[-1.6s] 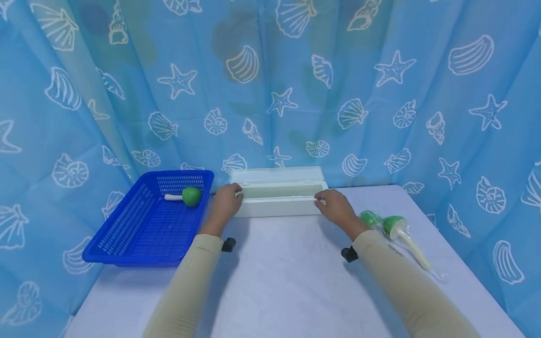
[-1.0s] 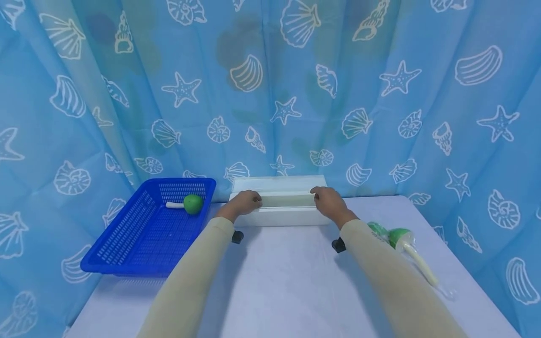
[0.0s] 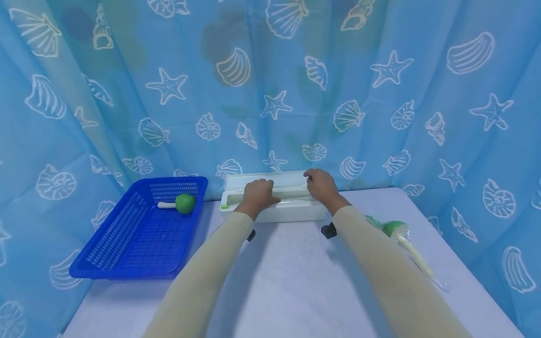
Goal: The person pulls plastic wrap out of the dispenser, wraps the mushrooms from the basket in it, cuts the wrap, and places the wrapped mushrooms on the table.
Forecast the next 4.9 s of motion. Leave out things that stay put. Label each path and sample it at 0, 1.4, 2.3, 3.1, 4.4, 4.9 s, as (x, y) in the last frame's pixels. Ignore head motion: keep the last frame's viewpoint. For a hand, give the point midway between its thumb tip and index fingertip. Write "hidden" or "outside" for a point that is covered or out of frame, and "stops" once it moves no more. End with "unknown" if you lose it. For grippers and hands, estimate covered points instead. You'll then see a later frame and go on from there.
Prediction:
left hand: (278, 195) (263, 200) (258, 198) (260, 200) (244, 195) (243, 191)

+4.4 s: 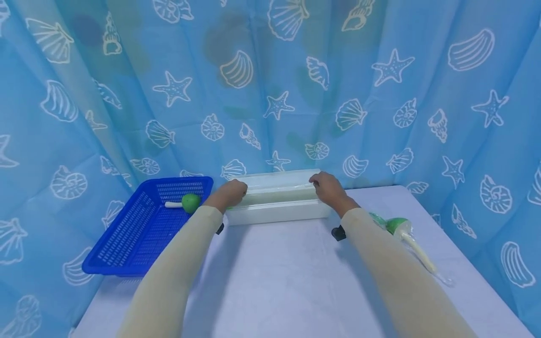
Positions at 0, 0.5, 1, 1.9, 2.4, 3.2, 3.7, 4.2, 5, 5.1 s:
left hand: (248, 194) (248, 190) (246, 193) (240, 182) (241, 182) (244, 168) (255, 165) (252, 165) (239, 161) (238, 161)
right hand: (315, 182) (319, 183) (320, 190) (321, 177) (324, 175) (320, 178) (324, 181) (324, 174) (320, 159) (320, 158)

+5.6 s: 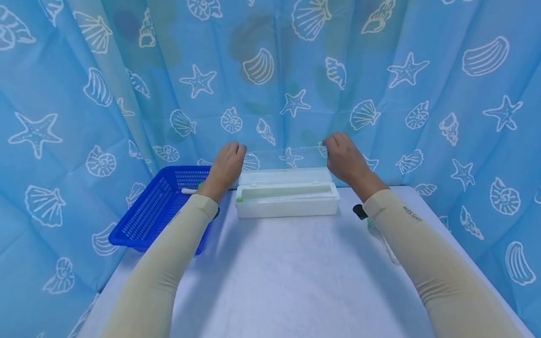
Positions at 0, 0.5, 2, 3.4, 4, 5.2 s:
clear plastic wrap sheet: (286, 169) (286, 165) (290, 159) (294, 242) (293, 242) (292, 247)
left hand: (247, 154) (245, 148) (246, 137) (252, 266) (254, 274) (247, 264)
right hand: (327, 147) (330, 144) (343, 136) (347, 266) (341, 278) (342, 255)

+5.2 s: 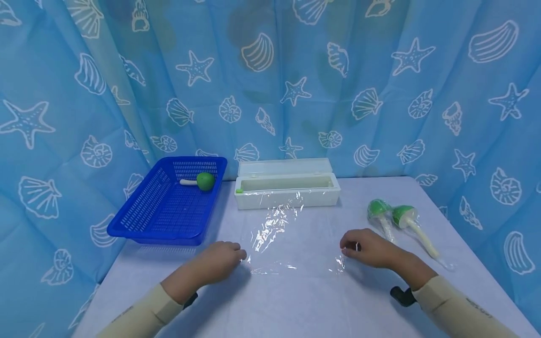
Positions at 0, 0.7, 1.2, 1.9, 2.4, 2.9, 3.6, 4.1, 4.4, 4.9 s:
green-capped toy mushroom: (201, 182) (201, 182) (202, 182) (203, 182) (202, 180) (207, 171) (239, 173) (269, 191) (285, 211) (300, 235)
left hand: (247, 256) (213, 181) (203, 183) (205, 180) (206, 182) (209, 175) (238, 177) (266, 193) (281, 210) (295, 235)
right hand: (342, 247) (338, 183) stops

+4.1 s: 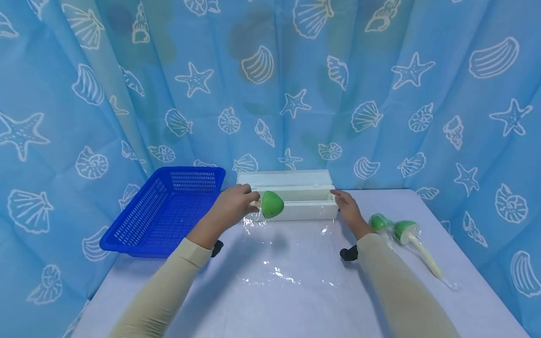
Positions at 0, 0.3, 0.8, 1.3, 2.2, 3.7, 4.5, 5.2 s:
green-capped toy mushroom: (267, 204) (283, 224) (299, 250) (305, 254) (306, 254) (300, 258) stops
left hand: (264, 205) (279, 223) (294, 249) (298, 254) (298, 255) (263, 276) (251, 274) (248, 266)
right hand: (336, 192) (336, 192) (335, 192) (336, 192) (335, 192) (335, 257) (337, 280) (338, 267)

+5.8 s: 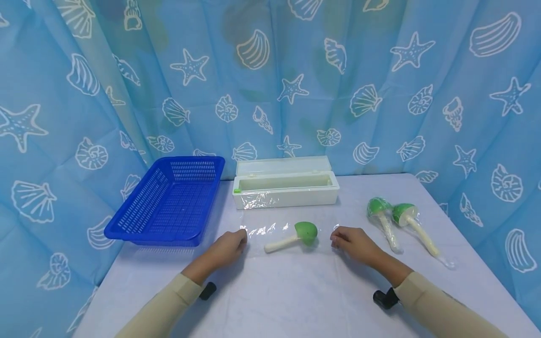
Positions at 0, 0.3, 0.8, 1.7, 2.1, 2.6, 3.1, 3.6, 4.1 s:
green-capped toy mushroom: (298, 237) (297, 234) (296, 230) (297, 225) (297, 226) (297, 221) (295, 210) stops
clear plastic wrap sheet: (288, 231) (287, 229) (285, 225) (285, 221) (286, 221) (287, 218) (285, 209) stops
left hand: (249, 242) (250, 237) (251, 231) (256, 236) (257, 232) (255, 224) (256, 215) stops
right hand: (333, 237) (331, 228) (328, 222) (322, 226) (322, 233) (323, 220) (322, 210) (325, 210) (325, 206)

